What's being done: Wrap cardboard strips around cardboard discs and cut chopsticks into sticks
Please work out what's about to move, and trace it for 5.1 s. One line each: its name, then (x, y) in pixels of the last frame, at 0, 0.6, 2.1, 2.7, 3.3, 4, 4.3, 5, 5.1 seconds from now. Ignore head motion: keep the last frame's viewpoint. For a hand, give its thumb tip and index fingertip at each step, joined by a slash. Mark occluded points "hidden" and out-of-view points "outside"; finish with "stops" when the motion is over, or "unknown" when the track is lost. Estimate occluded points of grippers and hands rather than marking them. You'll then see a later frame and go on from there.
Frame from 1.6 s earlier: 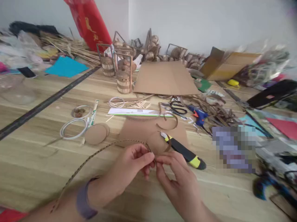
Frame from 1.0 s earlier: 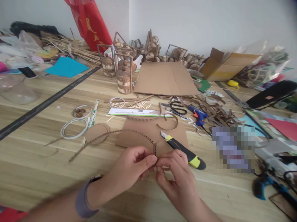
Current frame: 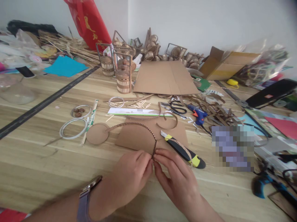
corrugated cardboard strip: (142, 125) (141, 127) (144, 131) (143, 133) (141, 137) (139, 136) (149, 129) stops
thin brown paper liner strip: (181, 146) (178, 150) (185, 148) (189, 152) (193, 154) (191, 155) (190, 155) (194, 147) (200, 158)
left hand: (147, 157)/(148, 168) (151, 163)/(150, 172) (153, 166)/(155, 175) (149, 162)/(153, 171) (154, 162)/(153, 173) (148, 162)/(149, 173) (147, 161)/(149, 172) (154, 164)/(153, 179) (155, 165)/(154, 178)
right hand: (158, 162)/(152, 157) (164, 164)/(158, 166) (166, 166)/(162, 171) (160, 166)/(155, 169) (164, 164)/(159, 169) (162, 164)/(155, 167) (167, 160)/(163, 164) (163, 169)/(157, 171) (162, 172)/(158, 172)

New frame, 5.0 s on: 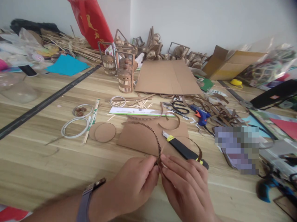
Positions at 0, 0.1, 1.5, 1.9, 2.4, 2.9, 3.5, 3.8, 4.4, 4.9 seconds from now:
corrugated cardboard strip: (151, 129) (152, 129) (145, 131) (137, 124) (133, 123) (129, 128) (131, 129) (131, 131) (131, 120) (130, 124)
thin brown paper liner strip: (199, 149) (204, 160) (195, 151) (182, 145) (180, 148) (178, 146) (181, 148) (181, 148) (180, 147) (176, 142)
left hand: (157, 165)/(155, 181) (158, 166)/(156, 180) (157, 166)/(156, 173) (151, 162)/(154, 171) (148, 165)/(155, 156) (146, 166)/(155, 153) (146, 166)/(154, 153) (146, 168)/(155, 155) (144, 164)/(153, 155) (143, 165)/(154, 155)
right hand: (165, 171)/(160, 173) (165, 174)/(160, 174) (166, 165)/(166, 159) (164, 162)/(161, 162) (163, 158)/(161, 162) (163, 159)/(159, 163) (163, 161)/(163, 167) (164, 161)/(162, 167) (163, 157)/(160, 162) (162, 157)/(159, 162)

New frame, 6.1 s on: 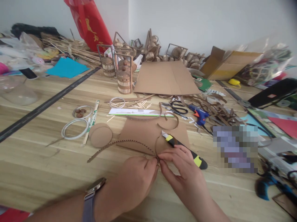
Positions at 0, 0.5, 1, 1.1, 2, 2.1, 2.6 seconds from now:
corrugated cardboard strip: (132, 141) (136, 142) (138, 136) (138, 135) (155, 134) (158, 132) (152, 132)
thin brown paper liner strip: (163, 135) (170, 131) (174, 131) (174, 135) (178, 195) (177, 181) (166, 167)
left hand: (154, 166)/(155, 172) (153, 168)/(158, 173) (153, 166)/(157, 167) (152, 164)/(155, 165) (158, 167)/(159, 176) (154, 159)/(160, 168) (156, 166)/(155, 167)
right hand: (163, 158)/(159, 161) (168, 156)/(164, 162) (166, 158)/(156, 154) (165, 157)/(157, 153) (175, 158)/(172, 163) (179, 151)/(178, 154) (178, 166)/(174, 165)

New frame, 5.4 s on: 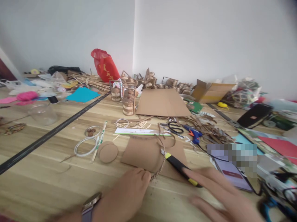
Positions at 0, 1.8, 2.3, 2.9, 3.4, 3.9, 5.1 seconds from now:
corrugated cardboard strip: (164, 157) hidden (182, 121) (197, 167) (179, 174) (158, 170) (158, 170)
thin white tape roll: (122, 123) (122, 123) (122, 123) (122, 123) (123, 124) (148, 128) (163, 160)

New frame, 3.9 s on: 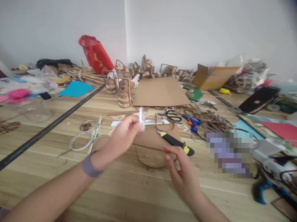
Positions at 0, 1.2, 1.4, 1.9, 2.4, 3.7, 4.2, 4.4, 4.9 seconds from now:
corrugated cardboard strip: (152, 167) (152, 167) (152, 167) (152, 167) (160, 167) (195, 170) (188, 171) (188, 171) (184, 172)
thin white tape roll: (142, 119) (158, 150) (159, 149) (162, 148) (179, 148) (149, 189) (144, 187) (145, 188) (147, 190)
left hand: (139, 122)/(140, 126) (122, 128)/(126, 119) (147, 148)/(154, 148) (149, 153)/(151, 157) (145, 160)/(150, 158) (127, 172)/(135, 173) (124, 173)/(132, 172) (124, 172)/(130, 175) (125, 172)/(129, 178)
right hand: (167, 154)/(162, 150) (156, 162)/(149, 159) (158, 161)/(151, 157) (164, 158)/(157, 151) (183, 148)/(179, 149) (141, 173)/(145, 177) (137, 171)/(142, 175) (138, 172)/(142, 176) (140, 172)/(143, 177)

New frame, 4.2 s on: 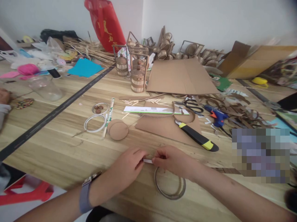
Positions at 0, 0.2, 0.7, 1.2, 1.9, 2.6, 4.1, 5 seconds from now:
corrugated cardboard strip: (216, 170) (216, 170) (210, 170) (210, 170) (210, 169) (213, 170) (176, 167) (177, 169)
thin white tape roll: (169, 182) (170, 183) (171, 185) (171, 185) (170, 184) (170, 184) (207, 191) (206, 190)
left hand: (140, 160)/(148, 161) (140, 159)/(146, 163) (141, 159)/(145, 165) (139, 160)/(144, 165) (141, 160)/(145, 165) (143, 164)/(147, 168) (145, 164)/(151, 165) (161, 173)/(163, 170)
right hand: (154, 160)/(161, 166) (155, 161)/(160, 167) (156, 161)/(161, 167) (156, 160)/(160, 166) (156, 161)/(160, 167) (157, 158)/(164, 167) (181, 167)/(188, 172) (182, 167)/(187, 173)

